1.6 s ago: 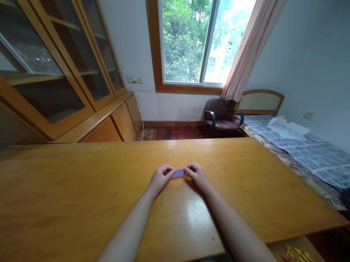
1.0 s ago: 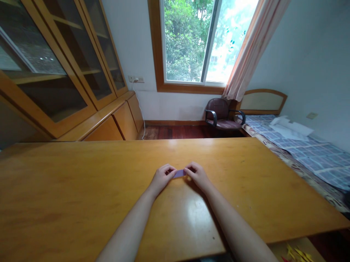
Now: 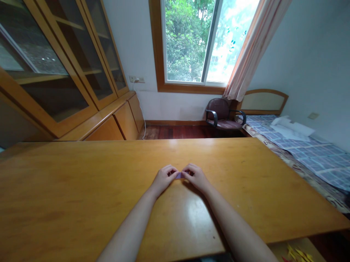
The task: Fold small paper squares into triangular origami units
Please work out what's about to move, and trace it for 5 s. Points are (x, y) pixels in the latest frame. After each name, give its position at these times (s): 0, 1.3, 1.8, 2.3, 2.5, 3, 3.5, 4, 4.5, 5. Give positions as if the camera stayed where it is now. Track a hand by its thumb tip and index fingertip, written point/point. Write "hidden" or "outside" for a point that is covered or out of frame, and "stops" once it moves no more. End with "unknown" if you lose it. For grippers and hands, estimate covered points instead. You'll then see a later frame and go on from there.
small purple paper: (179, 175) (179, 175) (184, 168) (181, 170) (179, 170) (177, 173) stops
left hand: (178, 172)/(178, 175) (178, 172)/(178, 175) (172, 166)/(172, 169) (177, 170)/(177, 171) (173, 167)/(174, 170) (172, 167)/(171, 171) (175, 170)/(176, 173) (176, 171)/(177, 173) stops
right hand: (183, 173)/(183, 175) (184, 172)/(184, 174) (188, 166)/(189, 169) (187, 168)/(187, 171) (185, 170)/(184, 174) (183, 174)/(179, 170) (181, 176)/(177, 176) (181, 173)/(180, 175) (182, 172)/(183, 174) (181, 173)/(182, 168)

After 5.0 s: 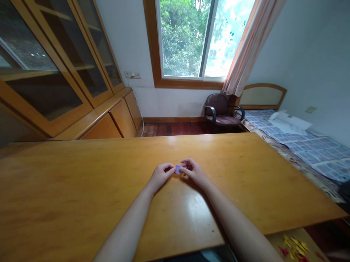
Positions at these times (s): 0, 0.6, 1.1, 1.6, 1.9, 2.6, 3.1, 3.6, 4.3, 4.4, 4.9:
right hand: (180, 169)/(181, 164) (181, 169)/(182, 165) (180, 170)/(181, 167) (182, 170)/(182, 167) (181, 170)/(181, 167) (180, 169)/(180, 171) (181, 169)/(181, 171) (180, 168)/(179, 169) (182, 168)/(182, 169) (182, 168)/(182, 169) (180, 170)/(180, 171)

